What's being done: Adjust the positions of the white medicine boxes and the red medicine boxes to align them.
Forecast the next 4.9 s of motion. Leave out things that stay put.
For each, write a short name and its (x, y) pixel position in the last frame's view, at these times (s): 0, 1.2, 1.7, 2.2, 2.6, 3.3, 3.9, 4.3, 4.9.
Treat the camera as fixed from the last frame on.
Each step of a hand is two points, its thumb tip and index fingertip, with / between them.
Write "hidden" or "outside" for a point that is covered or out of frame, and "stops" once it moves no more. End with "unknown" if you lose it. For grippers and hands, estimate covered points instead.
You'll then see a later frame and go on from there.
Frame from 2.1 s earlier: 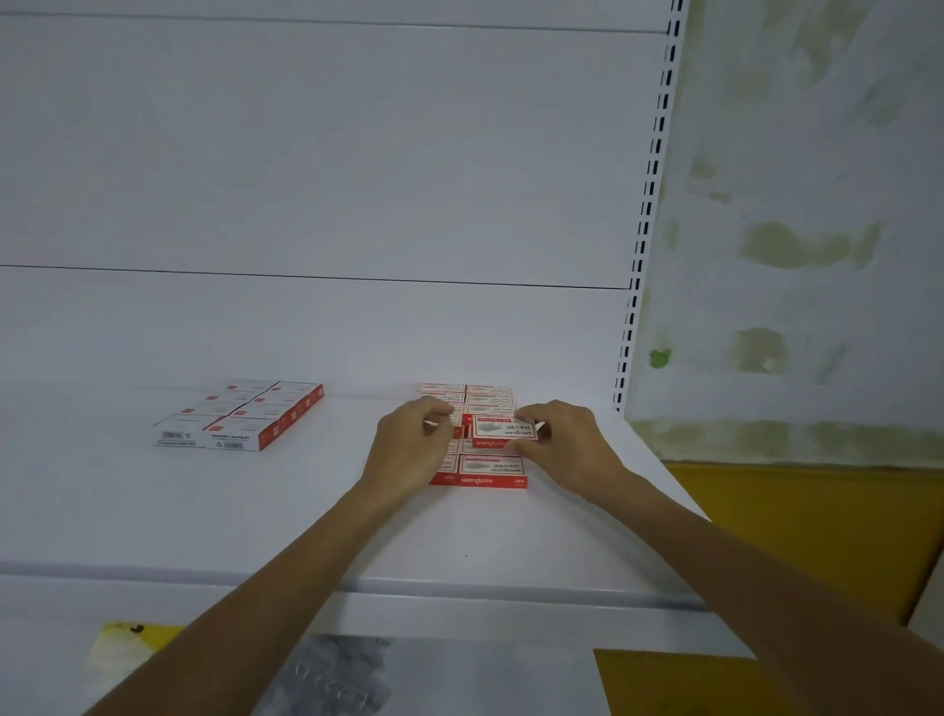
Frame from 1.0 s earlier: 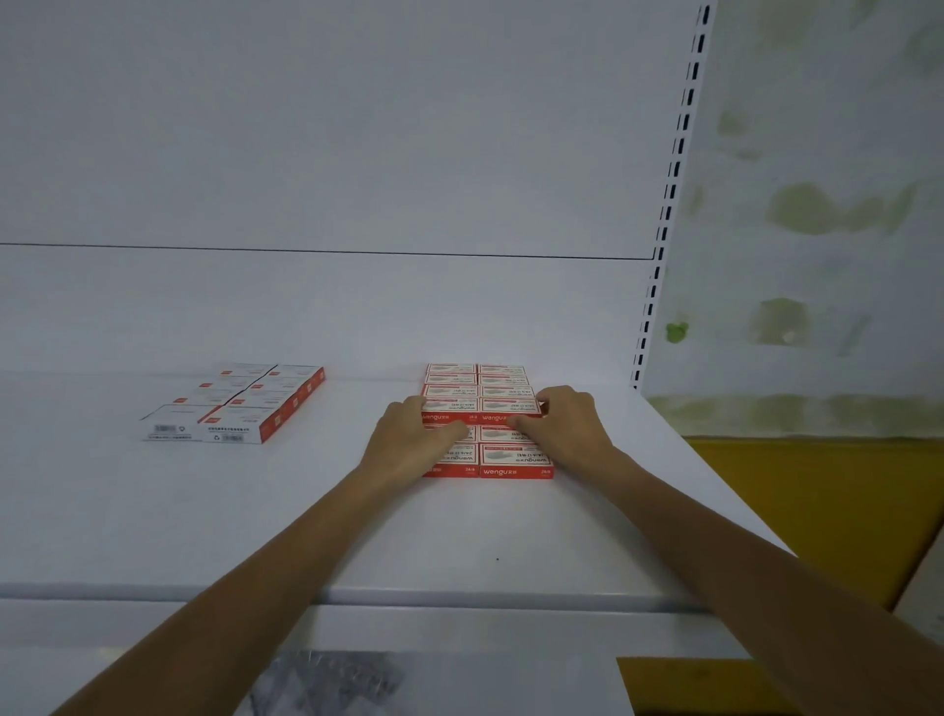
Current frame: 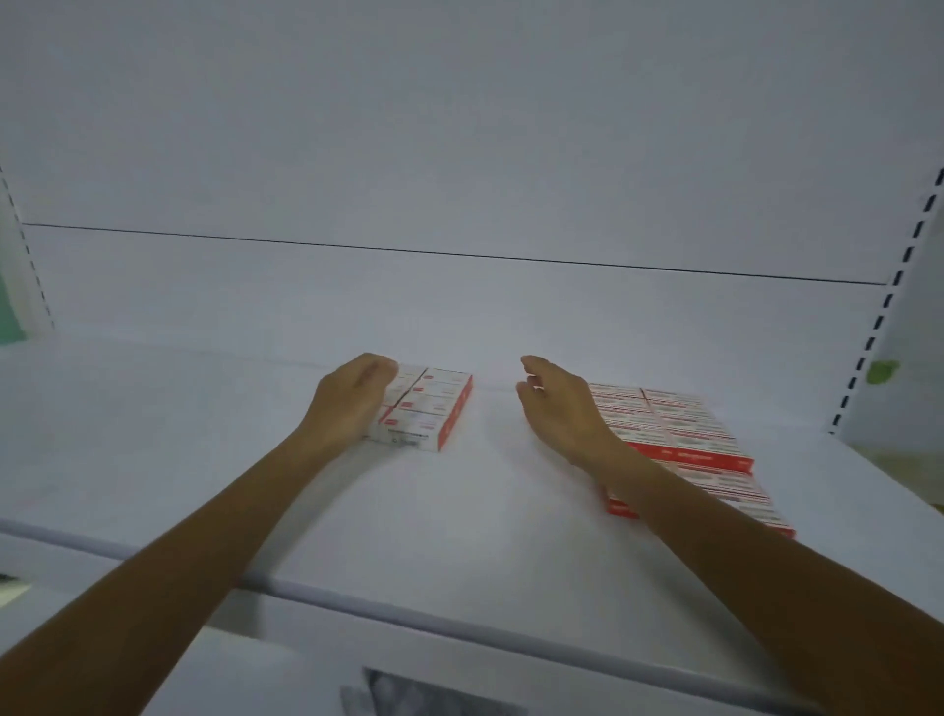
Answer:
white medicine box with barcode: (383, 425) (351, 420) (337, 418) (307, 363) (315, 408) (344, 419) (345, 418) (338, 417) (359, 417)
left hand: (389, 359)/(404, 365) (382, 337)/(388, 365) (340, 425)/(356, 404) (324, 391)/(337, 388) (317, 411)/(318, 396) (340, 426)/(345, 395) (346, 431)/(355, 400) (358, 344)/(371, 371) (387, 441)/(379, 359)
right hand: (523, 379)/(522, 354) (437, 366)/(440, 378) (359, 436)/(368, 402) (306, 377)/(340, 341) (323, 425)/(344, 371) (359, 433)/(419, 377) (350, 416)/(409, 391) (411, 341)/(434, 385) (426, 375)/(456, 371)

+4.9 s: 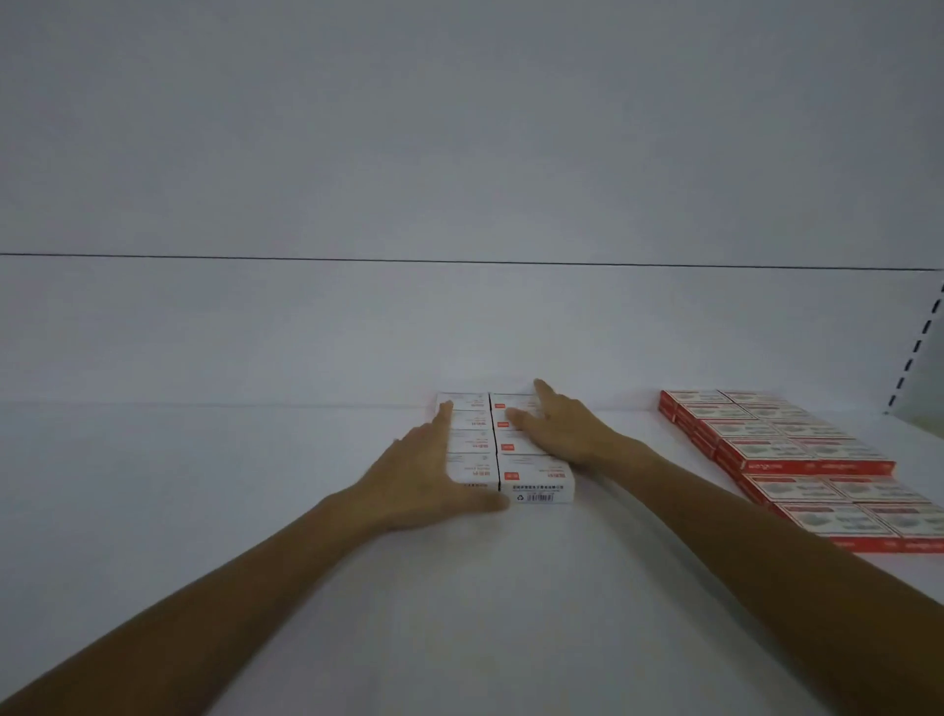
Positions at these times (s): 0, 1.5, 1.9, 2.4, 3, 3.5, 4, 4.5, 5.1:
red and white medicine box: (848, 458) (822, 455) (804, 455) (828, 455) (832, 454) (832, 454) (838, 456) (819, 453) (808, 452)
red and white medicine box: (773, 456) (768, 456) (749, 454) (792, 456) (814, 460) (853, 466) (857, 466) (842, 463) (820, 461)
left hand: (519, 503)/(455, 396) (786, 383)/(700, 375) (757, 396)/(706, 388) (772, 379)/(744, 413) (787, 405)/(780, 425) (833, 418)/(820, 430) (809, 418)/(826, 441) (816, 426)/(810, 432) (787, 404)/(767, 414)
right hand: (510, 407)/(529, 396) (778, 398)/(764, 405) (770, 412)/(755, 420) (859, 381)/(809, 397) (866, 401)/(818, 433) (886, 428)/(831, 446) (900, 434)/(856, 456) (862, 430)/(815, 438) (868, 412)/(824, 430)

